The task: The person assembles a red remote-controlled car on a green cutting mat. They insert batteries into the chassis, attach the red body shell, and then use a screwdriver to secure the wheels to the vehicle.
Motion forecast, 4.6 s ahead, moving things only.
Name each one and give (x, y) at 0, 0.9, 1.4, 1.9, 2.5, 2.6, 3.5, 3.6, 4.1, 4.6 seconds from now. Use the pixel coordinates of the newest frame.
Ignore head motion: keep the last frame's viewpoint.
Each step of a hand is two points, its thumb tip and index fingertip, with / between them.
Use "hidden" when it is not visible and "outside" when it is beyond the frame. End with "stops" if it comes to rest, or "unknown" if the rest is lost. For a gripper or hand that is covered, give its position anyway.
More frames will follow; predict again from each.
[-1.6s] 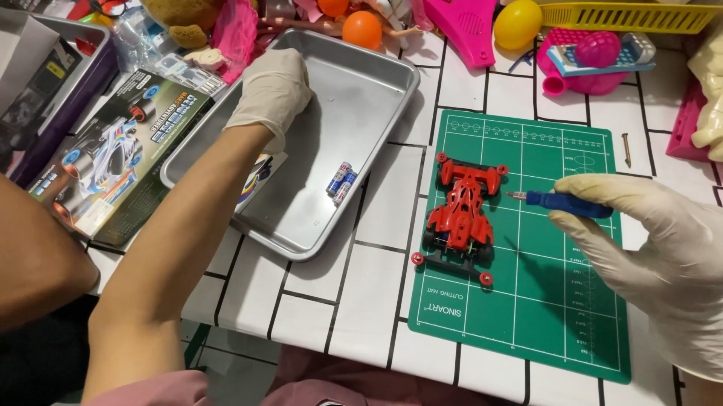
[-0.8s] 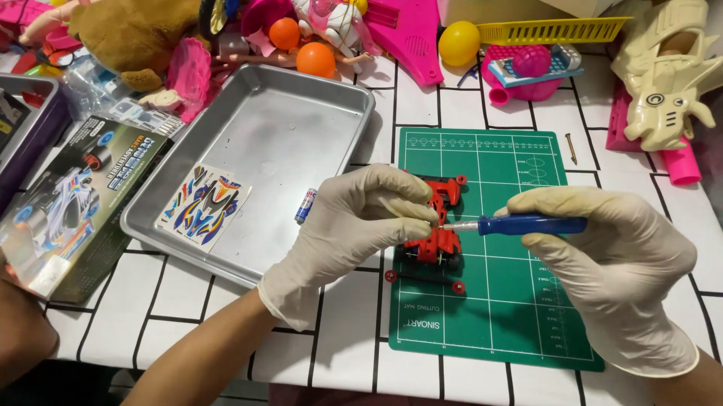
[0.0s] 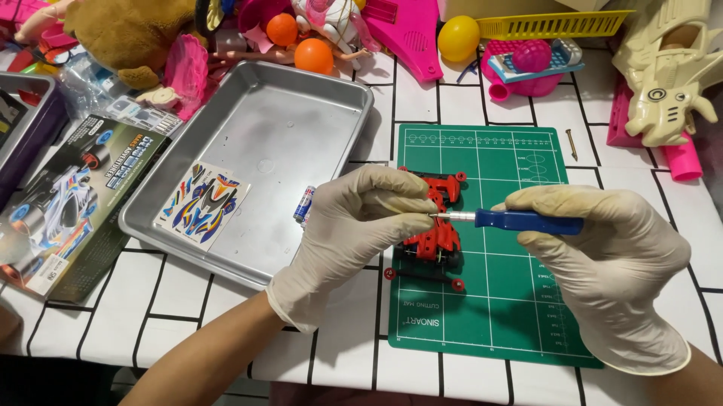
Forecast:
blue-handled screwdriver: (514, 221) (525, 213) (518, 144) (498, 156) (490, 158) (490, 158) (489, 160) (488, 159) (486, 148) (479, 150)
left hand: (431, 229)/(420, 193) (424, 214)/(418, 170) (439, 157)/(445, 161) (456, 171)/(462, 175) (452, 176)/(466, 171) stops
right hand: (514, 237)/(544, 209) (526, 222)/(544, 199) (516, 145)/(534, 105) (494, 160)/(504, 128) (487, 163)/(494, 134) (487, 163)/(494, 133) (486, 161)/(494, 137) (485, 163)/(493, 137) (476, 155)/(482, 116) (489, 144)/(474, 115)

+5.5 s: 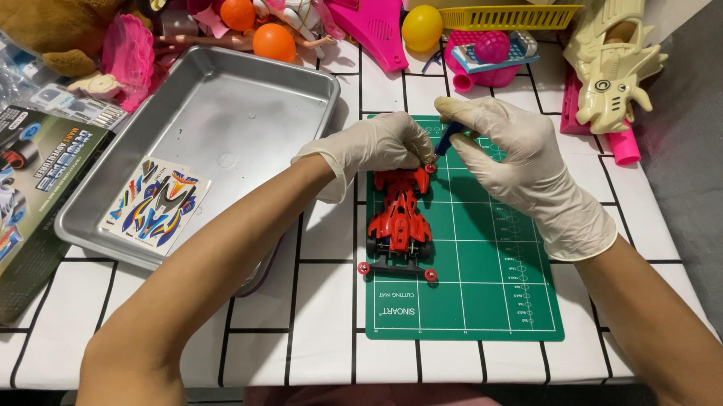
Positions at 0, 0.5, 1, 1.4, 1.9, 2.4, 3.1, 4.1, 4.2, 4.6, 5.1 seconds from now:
blue-handled screwdriver: (447, 138) (446, 135) (448, 137) (448, 136) (450, 137) (447, 137) (522, 130) (487, 175) (482, 190) (463, 215) (458, 217)
left hand: (415, 164)/(430, 161) (417, 165)/(430, 163) (416, 164)/(432, 164) (414, 164)/(432, 163) (416, 162)/(430, 163) (413, 162)/(431, 165) (162, 111)/(177, 105) (370, 188)/(364, 158) (379, 210)/(373, 170) (383, 229)/(374, 193) (384, 231)/(374, 198)
right hand: (453, 136)/(444, 104) (443, 135)/(438, 96) (438, 144)/(439, 100) (443, 139)/(436, 101) (448, 142)/(441, 95) (450, 148)/(438, 96) (524, 133)/(526, 98) (497, 185)/(509, 145) (488, 202)/(501, 165) (464, 231)/(480, 198) (461, 235)/(474, 200)

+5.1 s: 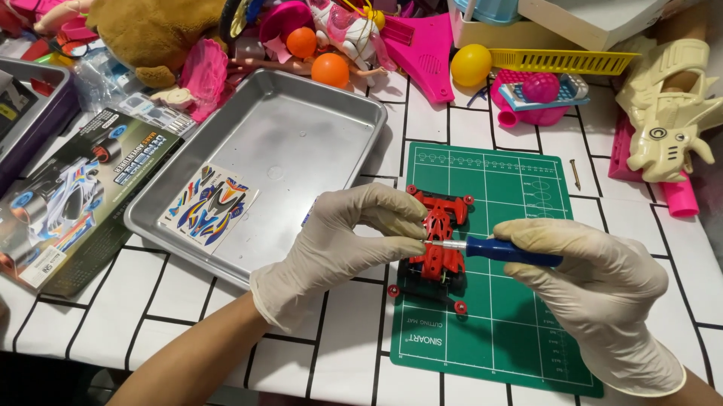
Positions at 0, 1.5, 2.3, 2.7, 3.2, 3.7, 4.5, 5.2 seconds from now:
blue-handled screwdriver: (499, 249) (489, 245) (458, 161) (416, 162) (414, 164) (412, 164) stops
left hand: (424, 255)/(418, 221) (427, 247)/(420, 217) (390, 145)/(392, 168) (388, 149)/(405, 153) (388, 148)/(417, 159) (392, 147)/(389, 183) (391, 154)/(419, 178) (391, 153)/(420, 179)
right hand: (501, 268)/(518, 234) (493, 261)/(511, 231) (467, 162)/(473, 118) (427, 164)/(420, 129) (427, 166)/(419, 132) (423, 166)/(410, 130) (432, 162)/(406, 145) (429, 164)/(415, 138)

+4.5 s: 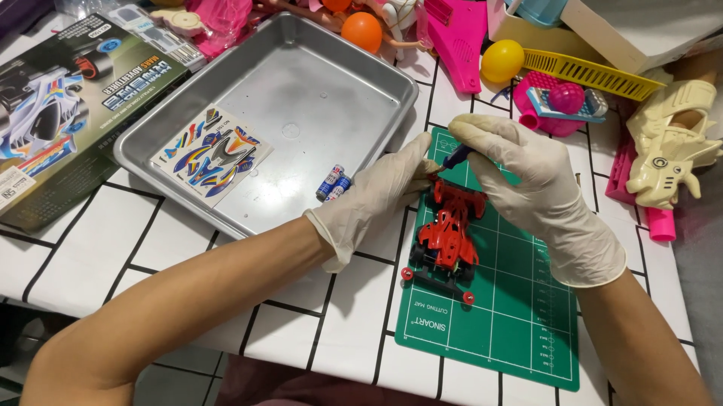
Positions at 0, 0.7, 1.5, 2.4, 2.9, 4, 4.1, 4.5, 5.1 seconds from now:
blue-handled screwdriver: (458, 157) (461, 153) (460, 155) (561, 134) (580, 179) (592, 188) stops
red toy car: (448, 233) (448, 233) (448, 233) (448, 233) (448, 233) (447, 234) (446, 233) (450, 230) (442, 219)
shallow white cardboard box: (643, 27) (643, 27) (643, 27) (643, 27) (643, 27) (643, 14) (652, 11) outside (675, 80)
left hand: (429, 135)/(441, 165) (427, 134)/(441, 166) (427, 135)/(441, 169) (440, 132)/(433, 150) (446, 204)/(450, 174) (470, 233)/(401, 222) (470, 236)/(407, 224) (481, 244)/(422, 230) (470, 234)/(440, 231)
right hand: (474, 152)/(455, 128) (471, 153)/(467, 123) (472, 153)/(468, 125) (571, 146)/(585, 136) (579, 193)/(588, 198) (634, 48)/(629, 37) (649, 41)/(652, 30) outside (669, 225)/(647, 189)

